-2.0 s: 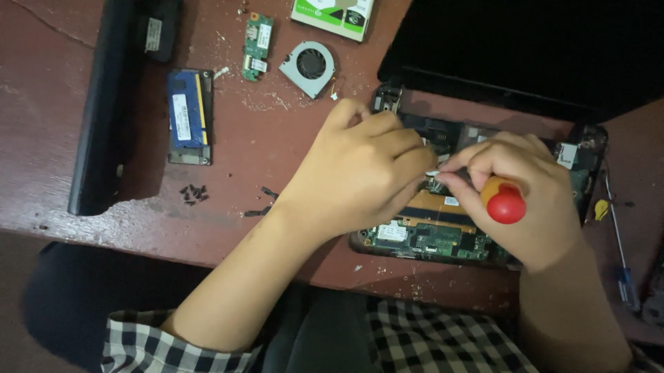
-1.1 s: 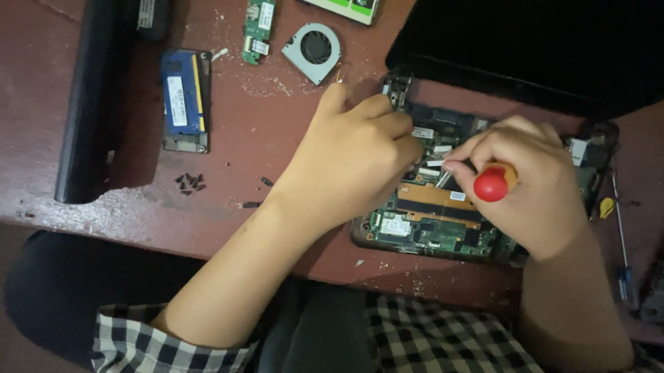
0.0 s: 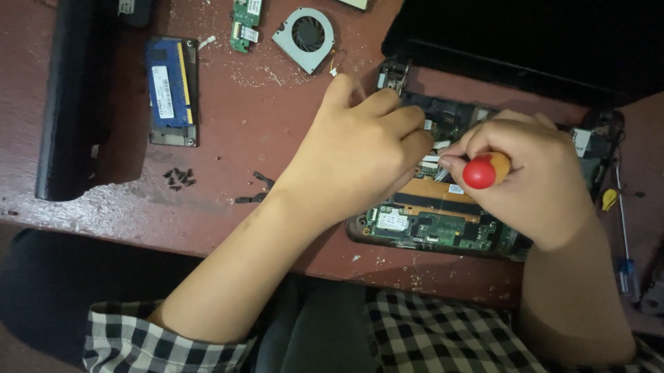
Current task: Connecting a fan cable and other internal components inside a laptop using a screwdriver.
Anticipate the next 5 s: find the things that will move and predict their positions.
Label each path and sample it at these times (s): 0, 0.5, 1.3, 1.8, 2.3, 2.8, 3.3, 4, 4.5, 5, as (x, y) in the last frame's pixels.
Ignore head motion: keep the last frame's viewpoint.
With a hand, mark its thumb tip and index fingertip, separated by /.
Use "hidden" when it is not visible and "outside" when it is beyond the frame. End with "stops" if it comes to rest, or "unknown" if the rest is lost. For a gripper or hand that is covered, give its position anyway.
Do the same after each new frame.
orange screwdriver with red cap: (486, 170) (460, 183) (474, 182) (471, 172) (467, 173) (464, 170) (466, 176) (451, 175) (433, 181) (439, 182)
left hand: (416, 137)/(408, 146) (414, 141)/(405, 149) (419, 141)/(406, 154) (402, 127)/(404, 148) (396, 130)/(408, 145) (398, 133)/(408, 143) (409, 148)/(405, 154) (413, 147)/(409, 161) (404, 144)/(401, 161) (423, 153)/(407, 164)
right hand: (445, 162)/(477, 174) (468, 164)/(459, 172) (449, 163)/(469, 176) (455, 162)/(461, 169) (451, 165)/(456, 165) (459, 160)/(461, 162) (451, 171)/(451, 165) (465, 173)/(459, 163) (467, 178)/(459, 176) (456, 177)/(453, 168)

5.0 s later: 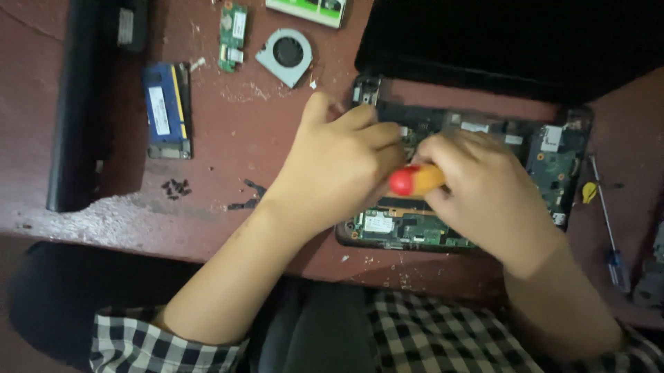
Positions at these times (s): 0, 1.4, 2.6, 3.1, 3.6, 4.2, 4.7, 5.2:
orange screwdriver with red cap: (417, 180) (457, 133) (445, 156) (447, 152) (441, 167) (430, 173) (428, 165) (451, 138)
left hand: (396, 152)/(382, 164) (387, 124)/(399, 138) (395, 141)/(386, 149) (391, 174)/(395, 157) (382, 151)/(385, 154) (383, 136)/(377, 164) (391, 143)/(385, 153) (375, 128)/(386, 150)
right hand: (434, 175)/(428, 166) (428, 156)/(431, 150) (435, 159)/(440, 150) (428, 156)/(434, 148) (438, 165)/(433, 158) (454, 156)/(433, 159) (428, 153)/(440, 160) (425, 156)/(438, 149)

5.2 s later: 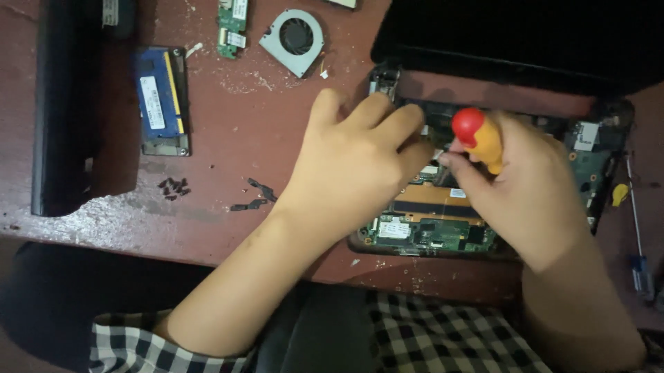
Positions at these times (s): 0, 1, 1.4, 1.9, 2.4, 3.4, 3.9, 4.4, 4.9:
orange screwdriver with red cap: (477, 137) (464, 172) (464, 159) (465, 156) (556, 152) (490, 165) (476, 161) (478, 170) (478, 170)
left hand: (395, 126)/(407, 152) (405, 123)/(400, 156) (405, 118)/(406, 149) (404, 135)/(405, 146) (404, 141)/(404, 144) (366, 198)/(349, 188) (388, 188)/(390, 157) (380, 170)/(381, 155) (357, 160)/(378, 158)
right hand: (446, 156)/(461, 149) (459, 150)/(457, 157) (458, 157)/(455, 152) (455, 159)/(455, 151) (519, 130)/(552, 143) (513, 181)/(499, 174) (438, 195)/(444, 170) (431, 186)/(441, 181) (438, 174)/(432, 174)

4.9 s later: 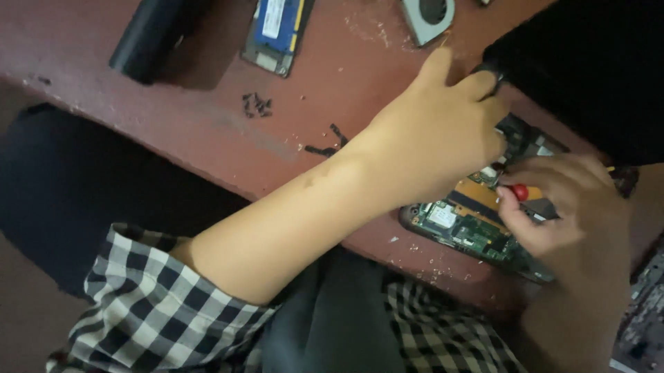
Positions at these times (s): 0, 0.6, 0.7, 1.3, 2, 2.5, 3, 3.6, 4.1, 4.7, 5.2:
left hand: (445, 148)/(468, 152) (443, 150)/(462, 155) (440, 149)/(462, 154) (434, 144)/(459, 149) (440, 167)/(462, 146) (493, 190)/(522, 173) (484, 200)/(518, 185) (510, 195)/(533, 187) (489, 200)/(513, 183) (514, 201)/(531, 178) (490, 197)/(506, 180)
right hand: (509, 184)/(504, 182) (503, 179)/(502, 185) (504, 179)/(502, 186) (495, 187)/(496, 181) (501, 189)/(492, 188) (558, 211)/(556, 195) (559, 198)/(562, 182) (555, 200)/(561, 182) (553, 200)/(559, 183) (560, 202)/(569, 183) (562, 203)/(571, 167)

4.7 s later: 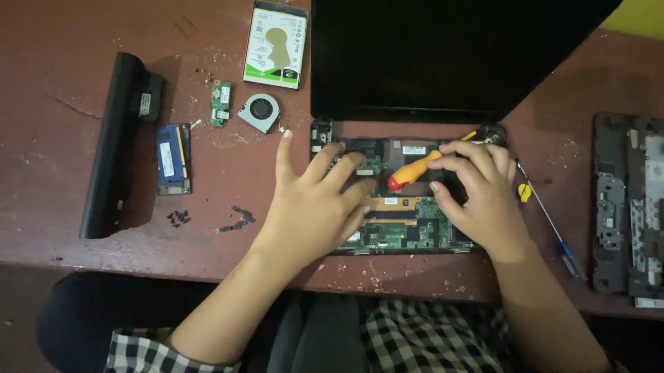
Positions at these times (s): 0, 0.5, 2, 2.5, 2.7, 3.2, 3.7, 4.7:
silver laptop cooling fan: (259, 112) (259, 112) (259, 112) (259, 112) (259, 112) (259, 112) (281, 121) (332, 175)
thin black cable with white connector: hidden (332, 186) (332, 186) (332, 186) (332, 186) (344, 174) (355, 162) (356, 158)
left hand: (369, 204)/(368, 183) (359, 207)/(365, 190) (366, 226)/(369, 189) (292, 195)/(313, 172) (239, 146)/(227, 107) (269, 137)/(248, 103) (276, 141)/(268, 115) (323, 187)/(322, 176)
right hand: (437, 183)/(433, 166) (437, 183)/(424, 155) (372, 177)/(381, 185) (439, 139)/(441, 139) (368, 183)/(350, 174) (337, 200)/(311, 189) (377, 162)/(359, 170) (381, 151)/(359, 158)

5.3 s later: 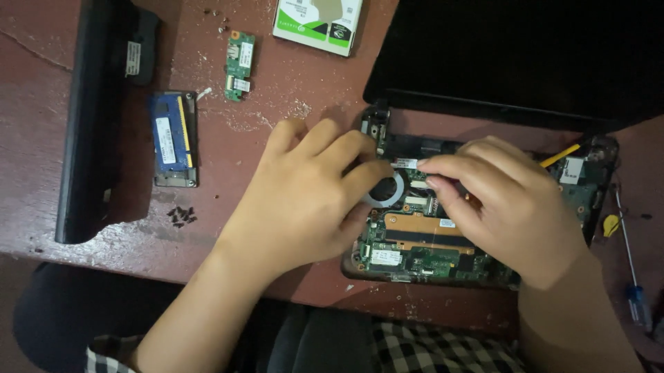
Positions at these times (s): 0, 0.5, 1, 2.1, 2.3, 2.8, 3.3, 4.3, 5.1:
thin black cable with white connector: (420, 169) (418, 171) (421, 171) (402, 168) (398, 170) (386, 173) (396, 179) (376, 191) (397, 185)
left hand: (360, 198)/(383, 170) (343, 185)/(377, 175) (348, 200)/(375, 177) (351, 200)/(373, 175) (354, 198)/(358, 194) (351, 197)/(352, 196) (350, 198)/(353, 190) (345, 206)/(339, 196) (357, 204)/(363, 185)
right hand: (432, 172)/(424, 167) (427, 168)/(425, 165) (432, 164)/(429, 165) (414, 178)/(409, 167) (393, 183)/(399, 191) (379, 211)/(389, 209) (385, 208)/(384, 210) (383, 224)/(392, 232) (404, 190)/(398, 163)

